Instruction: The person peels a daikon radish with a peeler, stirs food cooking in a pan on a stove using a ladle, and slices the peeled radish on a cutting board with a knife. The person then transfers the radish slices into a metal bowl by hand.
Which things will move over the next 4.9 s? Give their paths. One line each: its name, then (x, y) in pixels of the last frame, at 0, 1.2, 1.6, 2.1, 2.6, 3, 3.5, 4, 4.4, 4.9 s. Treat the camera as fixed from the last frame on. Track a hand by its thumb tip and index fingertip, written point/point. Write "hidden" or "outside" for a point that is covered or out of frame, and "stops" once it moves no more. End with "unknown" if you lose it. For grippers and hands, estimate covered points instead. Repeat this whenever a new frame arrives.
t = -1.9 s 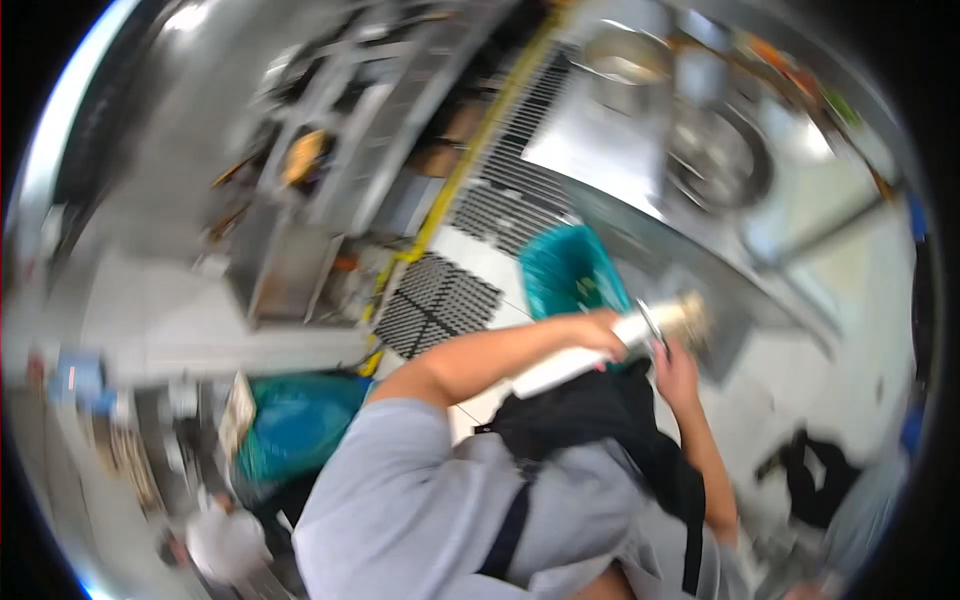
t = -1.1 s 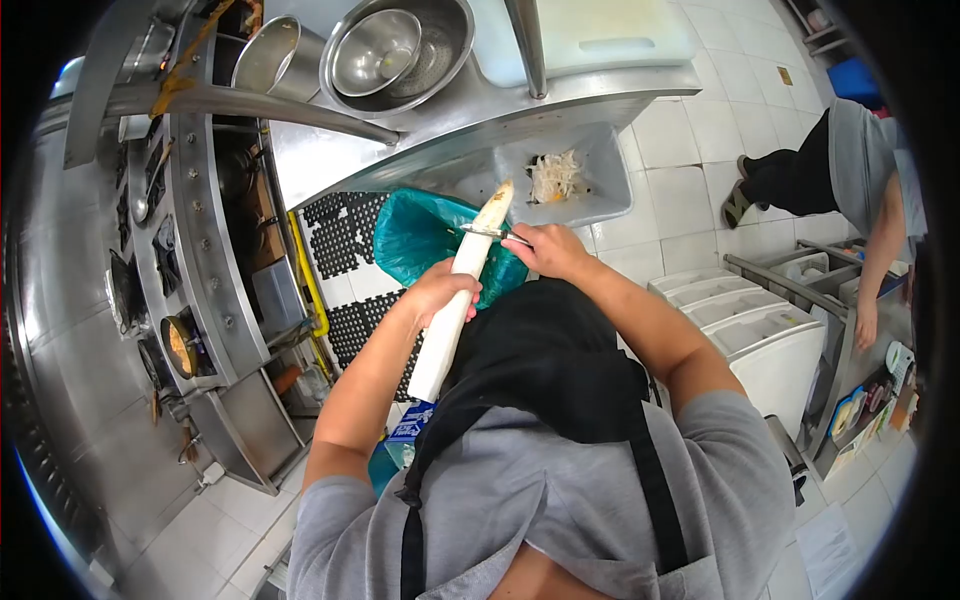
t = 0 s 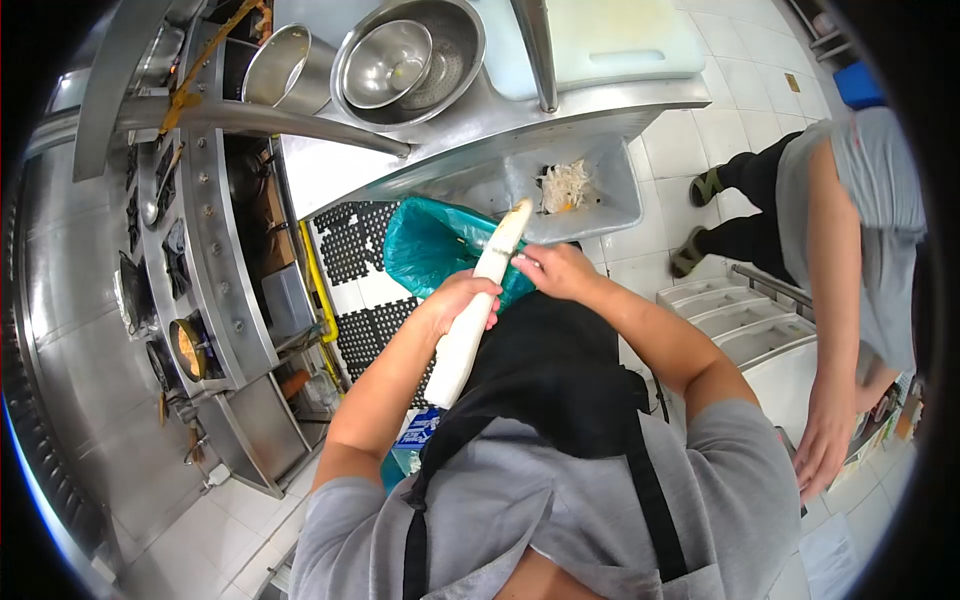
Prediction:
white daikon radish: (478, 300) (411, 271) (400, 279) (408, 282) (437, 285) (439, 292) (443, 298) (443, 281) (446, 265) (632, 115)
metal vegetable peeler: (511, 256) (435, 253) (533, 238) (491, 240) (506, 239) (540, 230) (573, 195) (577, 200) (588, 197) (652, 184)
left hand: (499, 289)/(498, 286) (422, 287)/(422, 263) (401, 299)/(408, 272) (410, 305)/(413, 275) (443, 313)/(446, 285) (446, 320)/(454, 288) (443, 338)/(459, 291) (426, 323)/(428, 286) (419, 303)/(410, 263) (636, 148)/(617, 114)
right hand: (519, 261)/(528, 260) (441, 264)/(456, 262) (525, 235)/(533, 243) (491, 256)/(504, 256) (517, 252)/(531, 253) (542, 231)/(550, 238) (573, 202)/(578, 213) (576, 209)/(581, 219) (587, 211)/(594, 221) (628, 185)/(625, 163)

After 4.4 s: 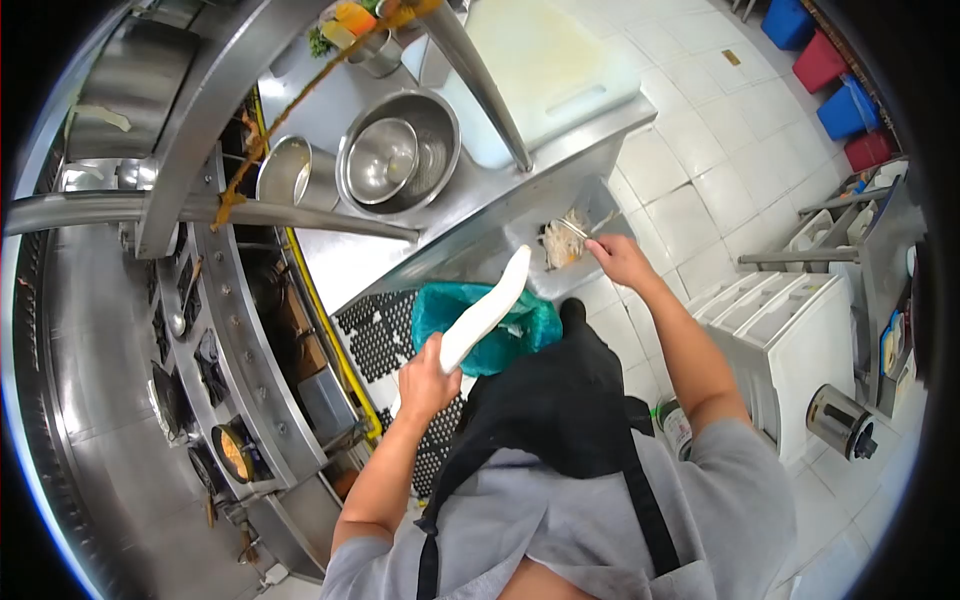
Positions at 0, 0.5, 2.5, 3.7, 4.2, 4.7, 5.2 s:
white daikon radish: (473, 327) (590, 149) hidden hidden hidden hidden hidden
metal vegetable peeler: (581, 235) (625, 202) hidden hidden hidden hidden hidden
long steel ladle with wooden grip: (187, 295) (187, 295) (187, 295) (187, 295) (186, 300) (182, 394) (212, 429)
left hand: (455, 366)/(440, 331) (600, 175)/(578, 153) (370, 498)/(375, 498) (241, 447)/(247, 450) stops
right hand: (583, 248)/(592, 256) (605, 210)/(598, 193) (417, 381)/(418, 375) (212, 291)/(212, 288) (197, 280)/(195, 272) (182, 372)/(184, 372) (196, 402)/(193, 403)

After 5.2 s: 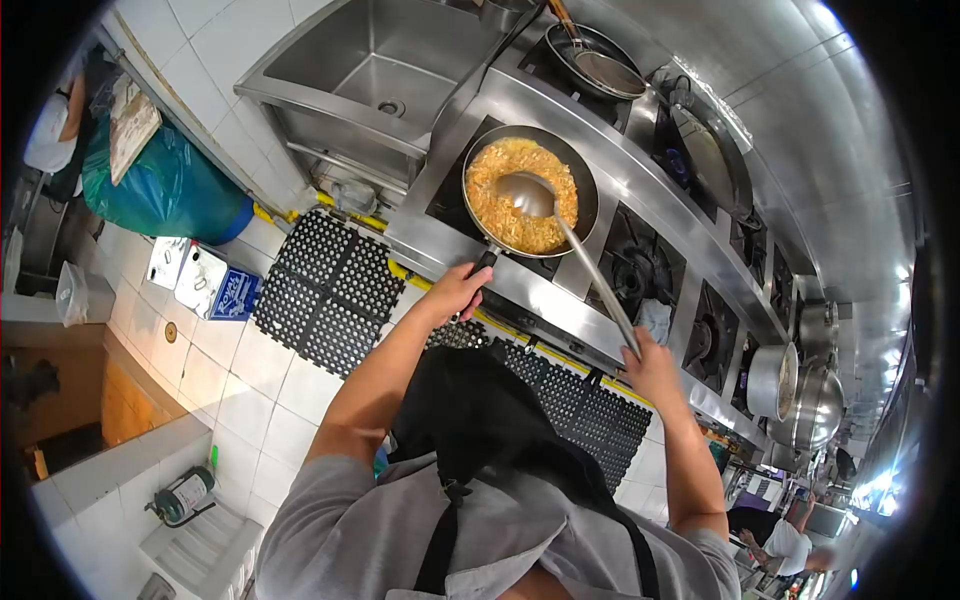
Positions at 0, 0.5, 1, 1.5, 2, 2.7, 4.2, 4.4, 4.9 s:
long steel ladle with wooden grip: (585, 262) (599, 243) (601, 247) (597, 263) (599, 255) (626, 275) (594, 263) (607, 268) (515, 237)
left hand: (490, 270)/(488, 283) (491, 270)/(489, 283) (490, 269)/(490, 282) (490, 271)/(490, 284) (487, 271)/(486, 283) (491, 271)/(490, 285) (488, 271)/(489, 284) (465, 269)/(467, 280) (267, 207)/(275, 215)
right hand: (625, 351)/(635, 333) (641, 331)/(647, 310) (642, 333)/(651, 312) (633, 337)/(641, 312) (656, 328)/(655, 292) (659, 358)/(666, 329) (614, 344)/(620, 326) (597, 356)/(595, 354) (461, 303)/(460, 339)

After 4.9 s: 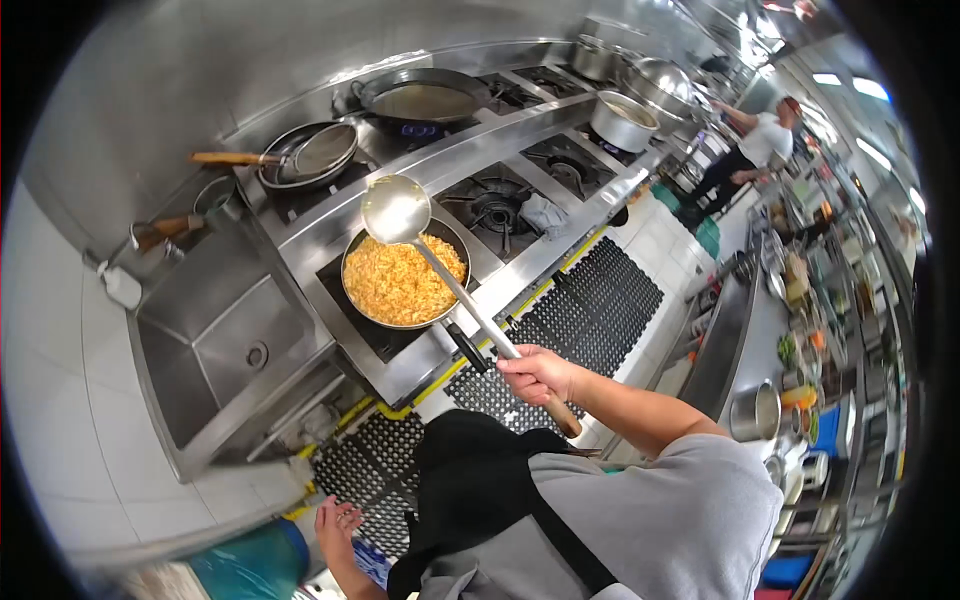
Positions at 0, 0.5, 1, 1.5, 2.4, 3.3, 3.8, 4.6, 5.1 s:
long steel ladle with wooden grip: (465, 300) (311, 316) (234, 309) (176, 301) (183, 305) (175, 301) (178, 301) (346, 308) (448, 312)
left hand: (328, 497)/(335, 493) (198, 406)/(204, 402) (151, 281)/(161, 284) (171, 250)/(175, 248) (176, 251)/(176, 251) (174, 249)/(177, 248) (180, 248)/(181, 249) (210, 325)/(213, 322) (475, 376)/(469, 367)
right hand: (499, 358)/(525, 369) (343, 369)/(361, 374) (230, 354)/(242, 359) (165, 325)/(174, 328) (172, 326)/(180, 328) (165, 315)/(172, 317) (167, 317)/(174, 318) (332, 374)/(343, 390) (490, 374)/(494, 347)

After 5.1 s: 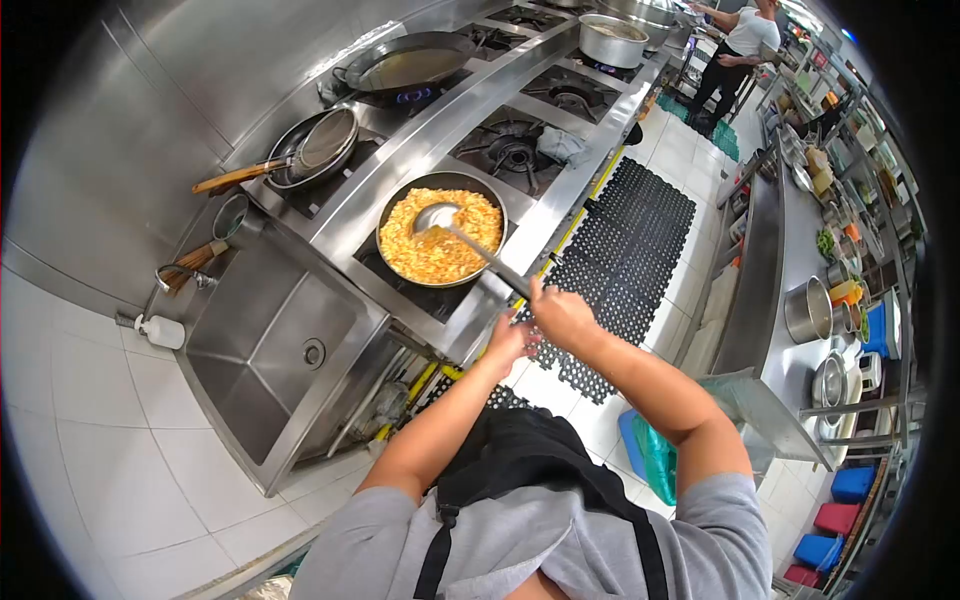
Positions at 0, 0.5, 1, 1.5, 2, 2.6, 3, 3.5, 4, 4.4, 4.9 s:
long steel ladle with wooden grip: (490, 261) (506, 258) (542, 233) (542, 233) (542, 233) (542, 233) (542, 233) (542, 233) (542, 233) (544, 222) (507, 164)
left hand: (532, 318)/(524, 311) (519, 296)/(520, 302) (596, 120)/(589, 116) (648, 176)/(636, 171) (648, 234)/(641, 238) (695, 249)/(696, 253) (712, 235)/(714, 240) (711, 237)/(711, 241) (694, 276)/(693, 279) (624, 336)/(622, 338) (529, 275)/(513, 297)
right hand: (546, 312)/(544, 285) (564, 293)/(560, 263) (676, 233)/(680, 239) (709, 220)/(712, 228) (659, 125)/(661, 130) (635, 116)/(634, 117) (633, 116)/(632, 117) (653, 136)/(654, 136) (649, 190)/(642, 195) (591, 234)/(563, 239) (553, 155)/(547, 150)

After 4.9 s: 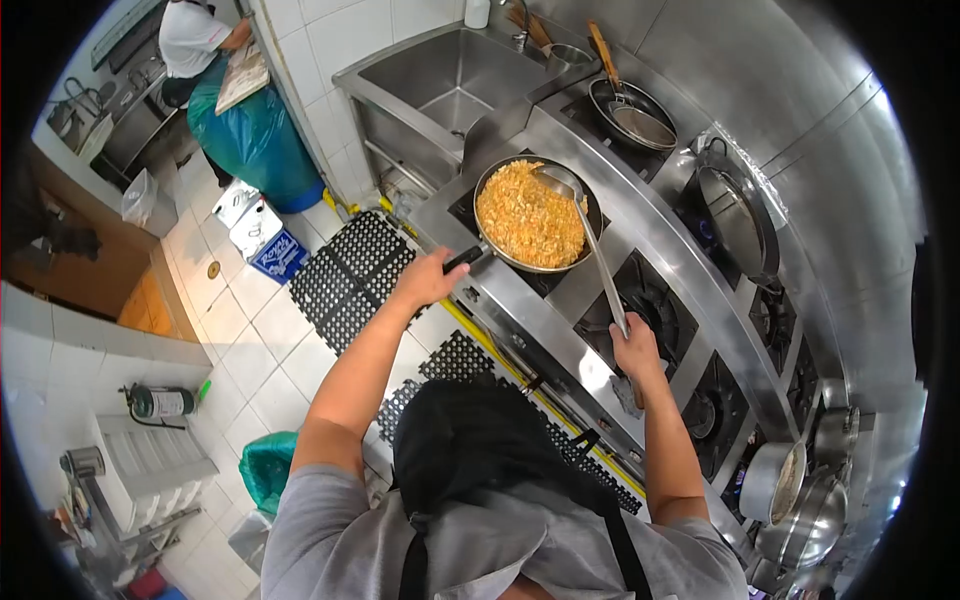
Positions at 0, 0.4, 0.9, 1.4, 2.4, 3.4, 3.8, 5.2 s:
long steel ladle with wooden grip: (602, 270) (574, 260) (595, 279) (588, 271) (583, 292) (598, 277) (587, 270) (582, 263)
left hand: (465, 268)/(449, 255) (468, 268)/(470, 263) (470, 270)/(468, 263) (469, 267)/(469, 260) (471, 269)/(470, 264) stops
right hand: (613, 325)/(622, 323) (608, 321)/(618, 311) (597, 324)/(602, 339) (590, 339)/(599, 350) (602, 371)/(619, 375) (629, 342)/(640, 337) (612, 336)/(624, 331) (608, 326)/(620, 323)

